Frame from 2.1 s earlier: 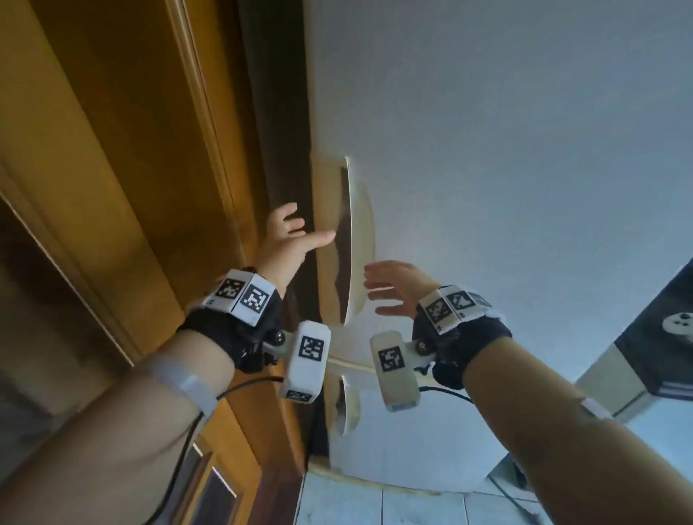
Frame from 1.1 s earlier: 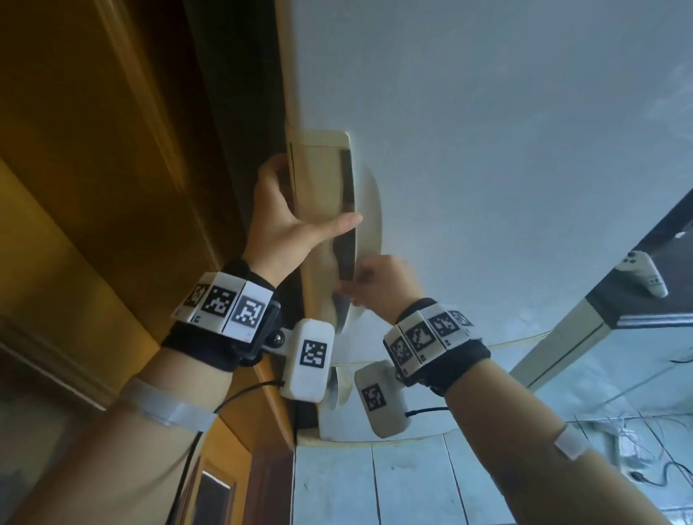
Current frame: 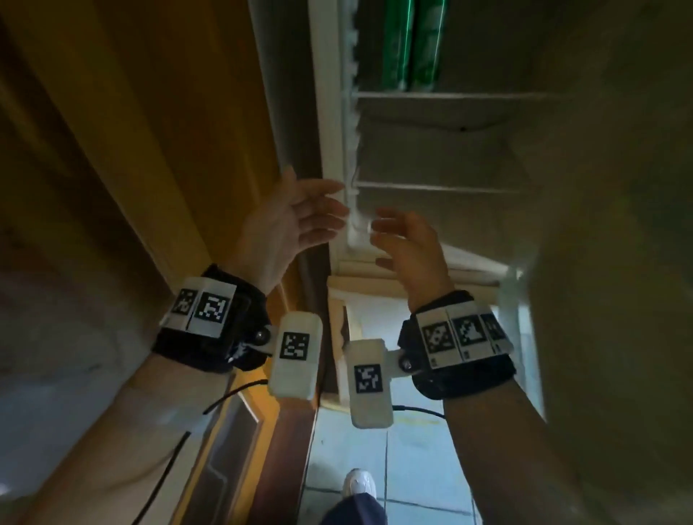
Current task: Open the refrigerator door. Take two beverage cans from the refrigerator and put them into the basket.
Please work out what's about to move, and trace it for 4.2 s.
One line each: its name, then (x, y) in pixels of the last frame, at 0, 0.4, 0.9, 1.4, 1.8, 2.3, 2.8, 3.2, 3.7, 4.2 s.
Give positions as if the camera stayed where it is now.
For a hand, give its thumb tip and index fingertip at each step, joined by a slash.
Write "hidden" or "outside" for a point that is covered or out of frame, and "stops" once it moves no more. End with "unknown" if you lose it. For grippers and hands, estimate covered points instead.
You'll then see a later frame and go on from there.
green beverage can: (397, 43) (397, 43) (394, 46) (388, 50) (322, 77) hidden hidden hidden hidden hidden
green beverage can: (429, 43) (429, 43) (429, 40) (434, 44) (389, 75) hidden hidden hidden hidden hidden
left hand: (290, 172)/(342, 194) (389, 53)/(402, 52) (405, 51)/(374, 42) (417, 60)/(388, 42) (362, 103)/(321, 82) unknown
right hand: (371, 231)/(371, 205) (426, 98)/(426, 80) (417, 60)/(439, 45) (413, 75)/(437, 33) (368, 98)/(363, 70) unknown

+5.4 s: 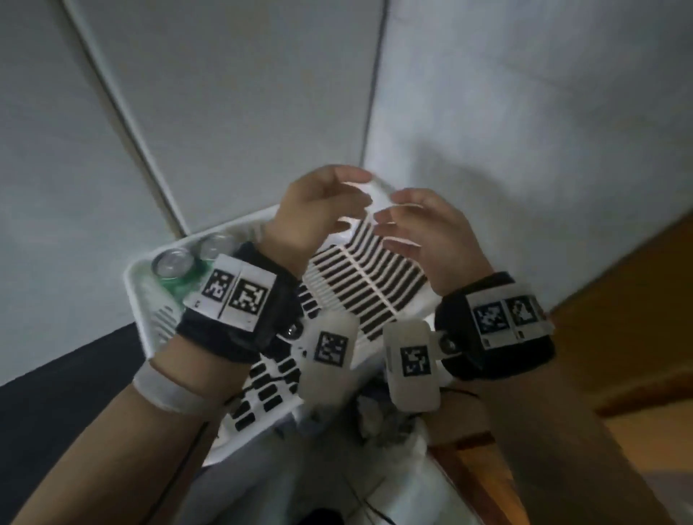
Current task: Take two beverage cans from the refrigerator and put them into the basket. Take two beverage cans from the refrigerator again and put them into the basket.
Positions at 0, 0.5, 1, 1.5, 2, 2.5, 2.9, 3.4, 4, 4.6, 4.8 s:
green beverage can: hidden hidden hidden hidden hidden hidden hidden hidden hidden outside (309, 359)
green beverage can: hidden hidden hidden hidden hidden hidden hidden hidden hidden (561, 455) (366, 324)

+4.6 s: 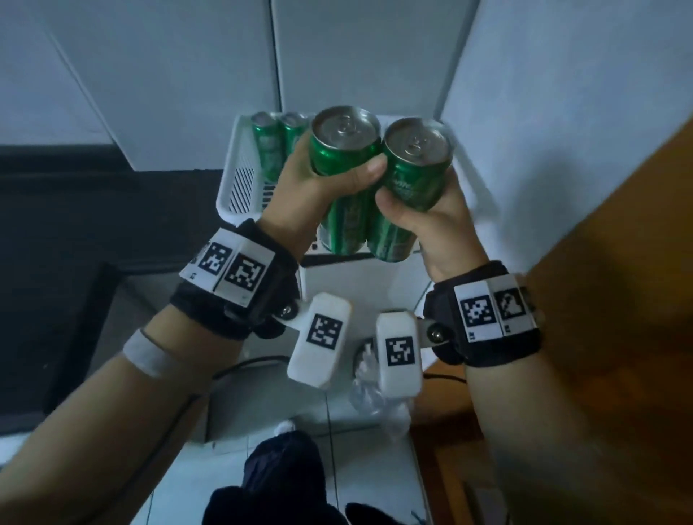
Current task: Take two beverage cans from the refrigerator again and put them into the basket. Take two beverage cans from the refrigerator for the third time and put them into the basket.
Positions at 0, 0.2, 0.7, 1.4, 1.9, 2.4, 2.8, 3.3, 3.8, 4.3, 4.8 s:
green beverage can: (345, 179) (304, 128) (271, 144) (269, 163) (269, 162) (267, 158) (266, 155) (272, 161) stops
green beverage can: (407, 188) (353, 142) (305, 151) (297, 162) stops
left hand: (384, 168)/(364, 141) (332, 108)/(322, 95) (285, 138)/(272, 111) (271, 162)/(271, 133) (271, 161)/(263, 127) (270, 156)/(266, 128) (275, 145)/(265, 119) (437, 121)/(448, 104) unknown
right hand: (374, 191)/(395, 156) (324, 135)/(349, 118) (281, 153)/(304, 144) (282, 167)/(309, 149) (289, 173)/(313, 151) (286, 163)/(307, 145) (285, 159)/(313, 141) (446, 142)/(449, 128) unknown

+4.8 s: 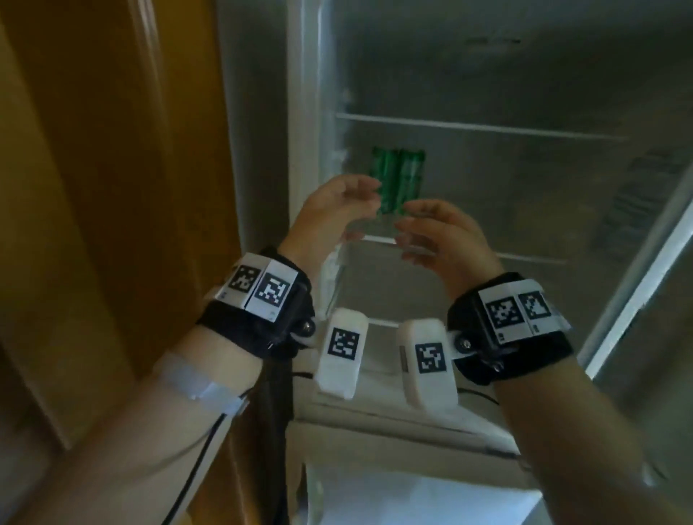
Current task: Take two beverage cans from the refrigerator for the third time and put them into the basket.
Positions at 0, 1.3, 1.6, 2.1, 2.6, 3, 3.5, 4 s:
green beverage can: (384, 179) (383, 185) (374, 203) hidden hidden hidden hidden hidden
green beverage can: (409, 181) (410, 189) (415, 203) outside hidden hidden hidden hidden
left hand: (374, 204)/(381, 186) (407, 203)/(395, 179) (398, 232)/(378, 193) unknown
right hand: (399, 223)/(403, 209) (401, 210)/(401, 184) (402, 236)/(395, 192) unknown

